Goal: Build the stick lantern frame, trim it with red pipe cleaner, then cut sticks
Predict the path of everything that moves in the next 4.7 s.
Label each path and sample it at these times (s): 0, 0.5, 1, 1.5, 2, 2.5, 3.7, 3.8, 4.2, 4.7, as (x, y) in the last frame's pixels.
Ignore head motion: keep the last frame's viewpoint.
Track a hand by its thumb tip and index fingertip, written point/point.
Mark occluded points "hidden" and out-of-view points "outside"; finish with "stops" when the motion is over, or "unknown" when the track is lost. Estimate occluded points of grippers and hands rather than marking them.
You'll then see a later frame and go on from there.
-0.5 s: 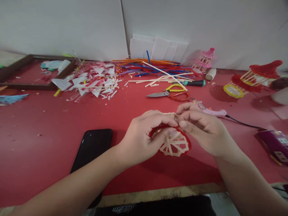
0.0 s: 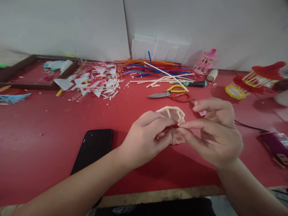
stick lantern frame with red trim: (171, 125) (171, 128) (170, 128) (166, 127) (168, 140) (171, 141) (174, 142) (176, 140) stops
pink hot glue gun: (201, 110) (201, 110) (201, 110) (201, 110) (210, 112) (212, 110) stops
left hand: (172, 129)/(177, 127) (176, 130)/(174, 131) (167, 127)/(172, 125) (156, 114)/(156, 118) (163, 122)/(160, 127) (164, 124)/(160, 130) (170, 123)/(169, 122) (167, 122)/(169, 120) (165, 121)/(166, 123) (167, 125)/(165, 124)
right hand: (182, 128)/(183, 130) (178, 130)/(180, 134) (176, 129)/(177, 132) (214, 109)/(211, 102) (222, 107)/(213, 104) (168, 124)/(164, 124) (170, 128)/(171, 124) (171, 129)/(170, 126) (174, 128)/(172, 129) (173, 126)/(170, 127)

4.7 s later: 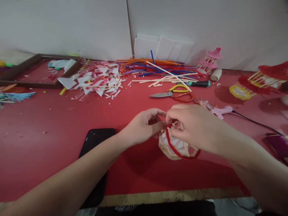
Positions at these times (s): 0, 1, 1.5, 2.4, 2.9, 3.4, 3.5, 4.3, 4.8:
stick lantern frame with red trim: (179, 141) (179, 140) (180, 146) (175, 152) (173, 136) (173, 116) (173, 113) (166, 107) (166, 108)
left hand: (169, 125)/(167, 124) (173, 130)/(173, 124) (172, 134)/(169, 126) (166, 130)/(160, 118) (162, 120)/(154, 111) (159, 114)/(151, 106) (158, 114)/(150, 106) (152, 110)/(143, 106) (151, 110)/(144, 107)
right hand: (175, 127)/(172, 127) (173, 127)/(167, 131) (175, 126)/(168, 132) (173, 130)/(172, 133) (172, 118)/(169, 119) (169, 105)/(166, 104) (169, 103)/(165, 102) (174, 98)/(176, 102) (175, 99)/(177, 104)

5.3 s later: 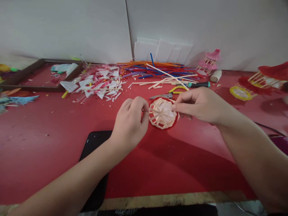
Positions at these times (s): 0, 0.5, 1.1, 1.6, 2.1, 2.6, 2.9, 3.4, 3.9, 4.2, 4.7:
stick lantern frame with red trim: (162, 113) (162, 98) (162, 110) (161, 119) (160, 119) (166, 125) (169, 128) (170, 129) (168, 128) (169, 130) (172, 129)
left hand: (144, 111)/(145, 113) (152, 104)/(148, 101) (159, 115)/(161, 116) (160, 119)/(164, 120) (158, 113)/(161, 119) (161, 112)/(162, 115) (165, 114)/(164, 120) (163, 116)/(160, 123) (155, 111)/(156, 117) (163, 117)/(162, 123) (165, 119)/(161, 127)
right hand: (172, 107)/(178, 114) (174, 96)/(175, 101) (168, 105)/(171, 115) (168, 120)/(166, 120) (172, 110)/(169, 118) (166, 107)/(168, 113) (167, 109)/(169, 116) (165, 111)/(165, 114) (167, 116)/(168, 119) (164, 114)/(164, 118) (166, 109)/(168, 113)

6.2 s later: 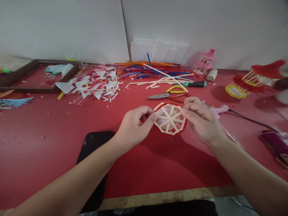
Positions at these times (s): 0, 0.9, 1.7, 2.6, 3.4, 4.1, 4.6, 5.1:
stick lantern frame with red trim: (170, 119) (164, 105) (165, 100) (165, 103) (161, 116) (160, 117) (147, 107) (136, 101)
pink hot glue gun: (214, 112) (214, 112) (214, 112) (214, 112) (214, 112) (214, 112) (208, 111) (213, 101)
left hand: (158, 114)/(155, 121) (155, 106)/(150, 116) (149, 102)/(149, 111) (152, 104)/(152, 111) (154, 110)/(148, 117) (153, 110)/(146, 118) (139, 98)/(133, 107) (120, 91)/(117, 98)
right hand: (180, 110)/(179, 115) (174, 112)/(176, 120) (177, 108)/(179, 113) (177, 109)/(177, 114) (175, 108)/(177, 116) (200, 97)/(199, 99) (216, 107)/(214, 107) (219, 96)/(214, 93)

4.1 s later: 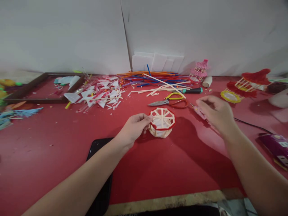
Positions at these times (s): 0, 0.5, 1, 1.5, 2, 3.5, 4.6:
stick lantern frame with red trim: (162, 122) (149, 114) (139, 109) stops
pink hot glue gun: (202, 114) (206, 116) (209, 107) (212, 104) stops
left hand: (155, 116)/(148, 124) (142, 106)/(136, 114) (125, 100)/(121, 107) (149, 121)/(150, 129) (147, 119)/(153, 117) (156, 127)/(153, 134) (161, 134)/(158, 139)
right hand: (197, 103)/(197, 104) (215, 111)/(213, 111) (216, 101)/(212, 98) (198, 105)/(193, 103) (177, 116)/(173, 110) (165, 93)/(165, 89) unknown

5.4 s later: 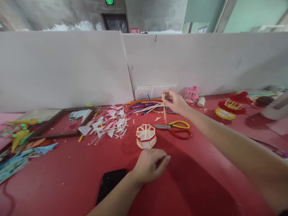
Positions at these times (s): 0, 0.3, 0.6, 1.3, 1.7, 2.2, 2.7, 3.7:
stick lantern frame with red trim: (146, 136) (146, 136) (146, 136) (147, 135) (146, 134) (147, 135) (143, 129) (144, 119)
pair of plain wooden sticks: (164, 108) (168, 107) (173, 107) (190, 136) (191, 135) (192, 135) (190, 134) (189, 138)
left hand: (168, 157)/(165, 165) (167, 155)/(162, 164) (161, 151)/(161, 156) (152, 147)/(132, 126) (148, 141)/(136, 130) (145, 136)/(137, 138) (144, 137)/(133, 127) (173, 156)/(173, 155)
right hand: (163, 99)/(161, 96) (164, 110)/(163, 107) (167, 111)/(167, 107) (177, 134)/(183, 140) (179, 134)/(184, 140) (180, 134)/(185, 139) (182, 131)/(182, 140) (176, 146)/(179, 149)

